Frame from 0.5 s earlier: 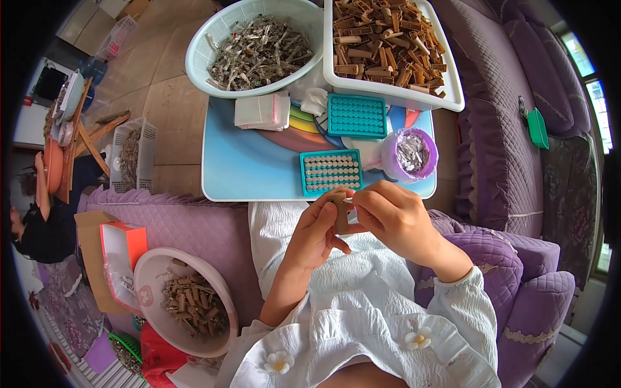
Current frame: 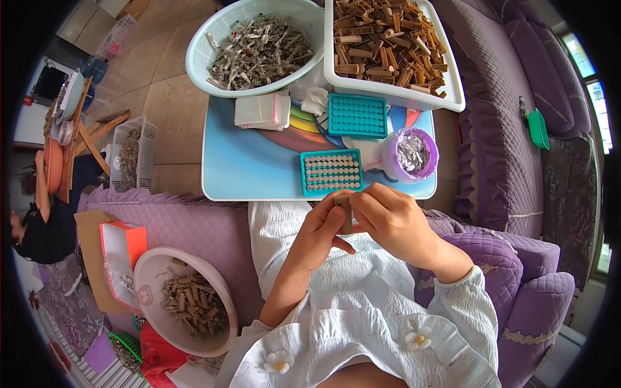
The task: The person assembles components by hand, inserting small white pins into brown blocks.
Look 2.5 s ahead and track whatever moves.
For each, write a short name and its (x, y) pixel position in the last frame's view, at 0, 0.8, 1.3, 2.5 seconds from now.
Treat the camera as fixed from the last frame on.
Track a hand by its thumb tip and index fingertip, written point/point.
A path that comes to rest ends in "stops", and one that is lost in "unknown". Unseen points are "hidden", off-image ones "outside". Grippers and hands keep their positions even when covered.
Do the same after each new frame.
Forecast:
small brown block: (344, 214) (333, 205) (323, 204) hidden
left hand: (337, 205)/(353, 193) (326, 199)/(338, 185) (338, 210)/(324, 190) (175, 306)/(165, 304)
right hand: (357, 225)/(360, 205) (347, 201)/(348, 193) (339, 210)/(342, 191) (420, 60)/(414, 51)

